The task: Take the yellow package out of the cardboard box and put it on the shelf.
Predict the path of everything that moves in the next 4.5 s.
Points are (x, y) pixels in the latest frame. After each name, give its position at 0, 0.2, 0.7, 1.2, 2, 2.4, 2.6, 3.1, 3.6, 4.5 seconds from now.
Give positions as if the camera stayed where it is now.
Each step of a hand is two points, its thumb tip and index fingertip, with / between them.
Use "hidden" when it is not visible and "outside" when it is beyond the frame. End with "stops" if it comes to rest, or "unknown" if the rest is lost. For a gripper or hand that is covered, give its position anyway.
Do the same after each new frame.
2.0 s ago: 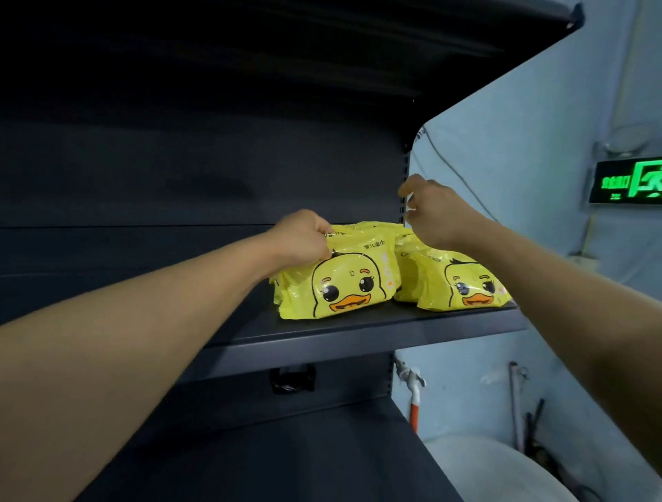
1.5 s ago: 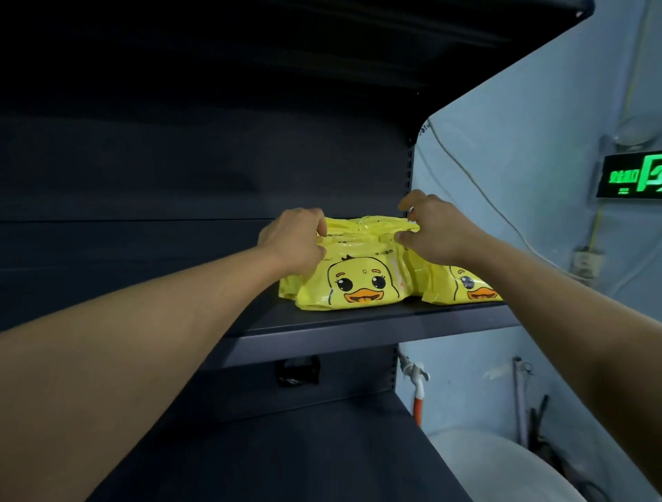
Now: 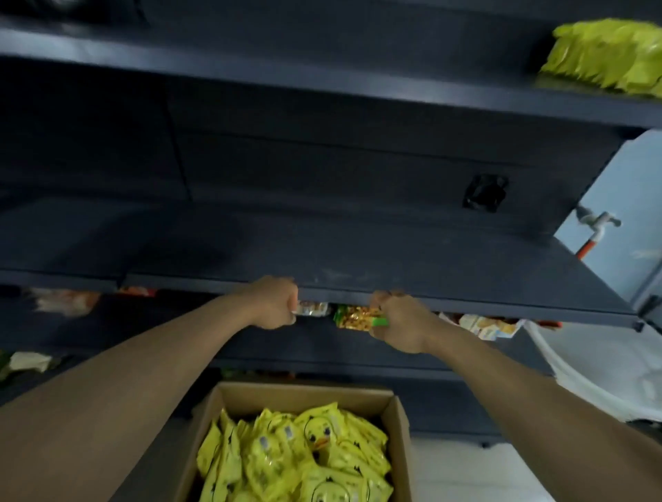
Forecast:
yellow duck wipes pack: (321, 426) (321, 426) (321, 426) (321, 426) (323, 426) (322, 434) (322, 432) (317, 381) (334, 293) (518, 99)
yellow duck wipes pack: (333, 487) (333, 487) (333, 487) (333, 487) (345, 455) (344, 461) (347, 463) (364, 409) (424, 312) outside
left hand: (292, 316)/(292, 314) (282, 366)/(281, 361) (278, 464)/(273, 457) (279, 474)/(277, 464) (310, 431)/(307, 412) (311, 427)/(306, 417) (309, 427)/(305, 419) (303, 375)/(307, 366) (324, 268)/(330, 272) (484, 50)/(491, 48)
right hand: (368, 325)/(370, 297) (359, 373)/(361, 351) (362, 456)/(362, 441) (336, 488)/(336, 467) (358, 438)/(361, 442) (359, 448)/(359, 455) (364, 452)/(362, 457) (387, 395)/(382, 401) (448, 287)/(447, 296) outside

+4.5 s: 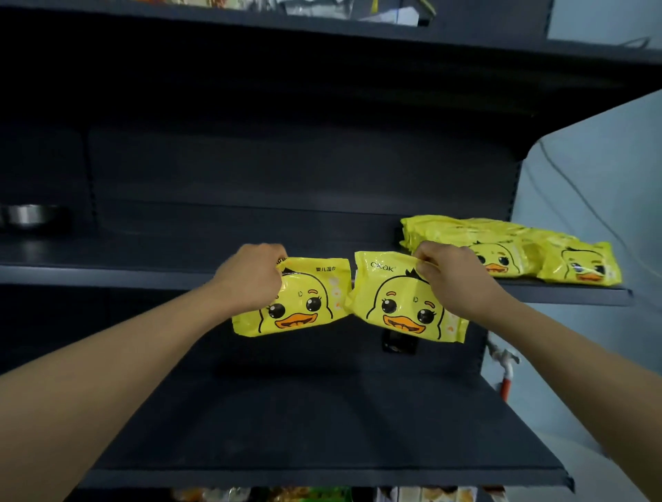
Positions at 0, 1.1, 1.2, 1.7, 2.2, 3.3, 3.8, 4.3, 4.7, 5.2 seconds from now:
yellow duck wipes pack: (294, 297) (310, 213) (312, 215) (320, 216) (365, 221) (370, 227) stops
yellow duck wipes pack: (408, 298) (372, 218) (371, 221) (373, 226) hidden hidden hidden hidden hidden hidden
left hand: (272, 265)/(286, 260) (291, 198)/(300, 201) (293, 200)/(303, 203) (304, 202)/(311, 205) (350, 206)/(359, 208) (327, 214)/(330, 202) (293, 259)/(299, 245) (233, 408)/(241, 388) outside outside
right hand: (420, 260)/(416, 269) (377, 199)/(373, 205) (373, 202)/(370, 207) (376, 209)/(372, 211) (406, 196)/(412, 195) (378, 219)/(378, 202) (329, 269)/(335, 244) (265, 428)/(277, 390) outside outside

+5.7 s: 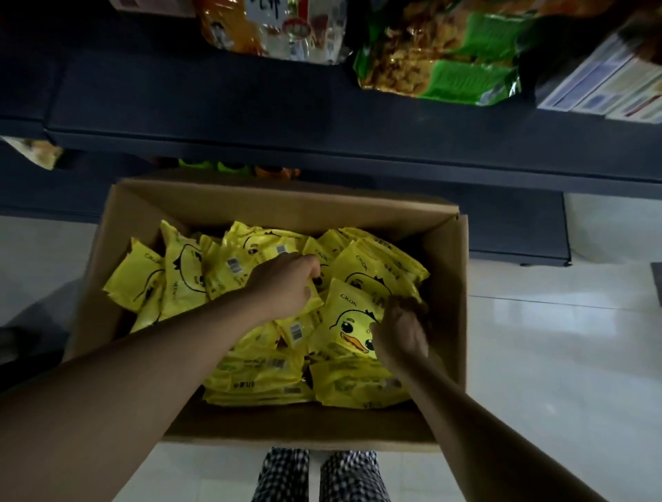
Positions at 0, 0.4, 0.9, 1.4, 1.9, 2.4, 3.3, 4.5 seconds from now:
yellow duck wipes pack: (367, 275) (367, 275) (389, 292) (389, 294) (365, 290) (429, 182) hidden hidden
yellow duck wipes pack: (350, 322) (360, 320) (467, 266) (473, 262) (485, 264) outside hidden hidden
left hand: (310, 284)/(317, 271) (331, 267)/(338, 254) (365, 271)/(381, 245) (371, 276)/(394, 256) (359, 260)/(364, 255) outside/(446, 19) unknown
right hand: (376, 311)/(379, 309) (386, 306)/(383, 310) (514, 271)/(506, 246) (507, 254)/(503, 241) (522, 253)/(513, 236) outside unknown

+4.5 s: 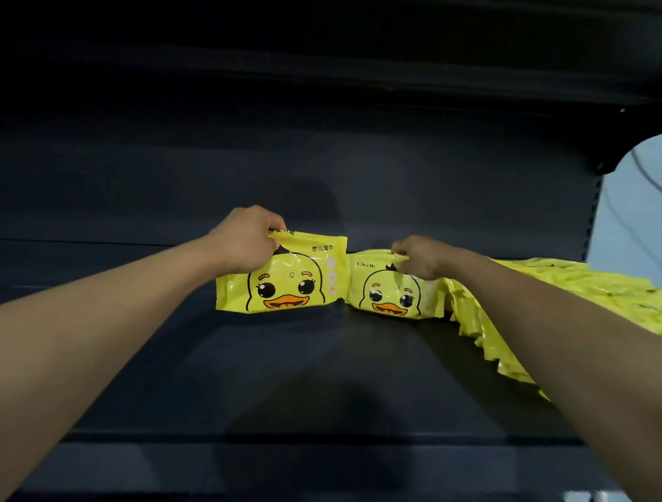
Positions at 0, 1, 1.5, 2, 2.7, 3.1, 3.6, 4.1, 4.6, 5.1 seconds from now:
yellow duck wipes pack: (284, 274) (391, 290) stops
left hand: (279, 237)/(289, 243) (381, 262)/(396, 264) (378, 260)/(384, 248) (324, 280)/(334, 260) outside outside outside outside outside outside
right hand: (394, 262)/(390, 249) (469, 250)/(465, 241) (474, 263)/(472, 243) (438, 303)/(439, 265) outside outside outside outside outside outside

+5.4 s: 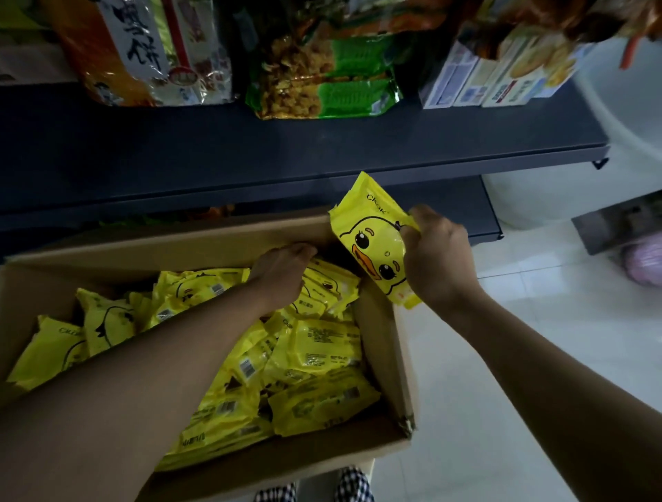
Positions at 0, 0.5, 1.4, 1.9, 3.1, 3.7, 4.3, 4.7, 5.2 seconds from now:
left hand: (302, 272)/(315, 242) (309, 262)/(313, 265) unknown

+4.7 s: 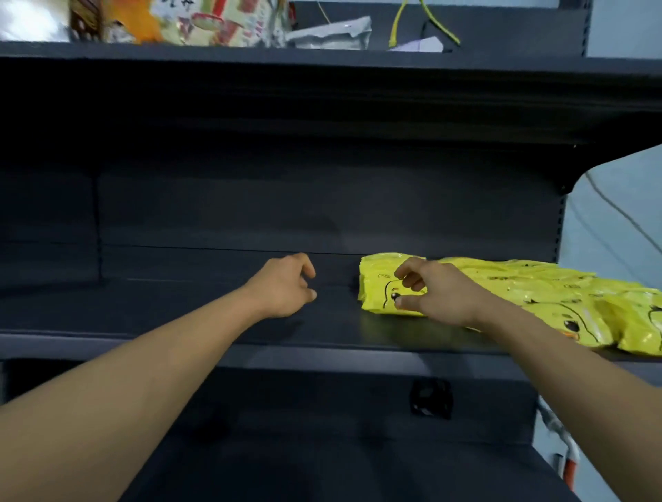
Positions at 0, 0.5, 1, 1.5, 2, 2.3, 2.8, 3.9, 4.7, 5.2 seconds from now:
left hand: (315, 289)/(315, 274) outside outside outside outside outside outside outside outside outside
right hand: (391, 299)/(393, 274) outside outside outside outside outside outside outside outside outside

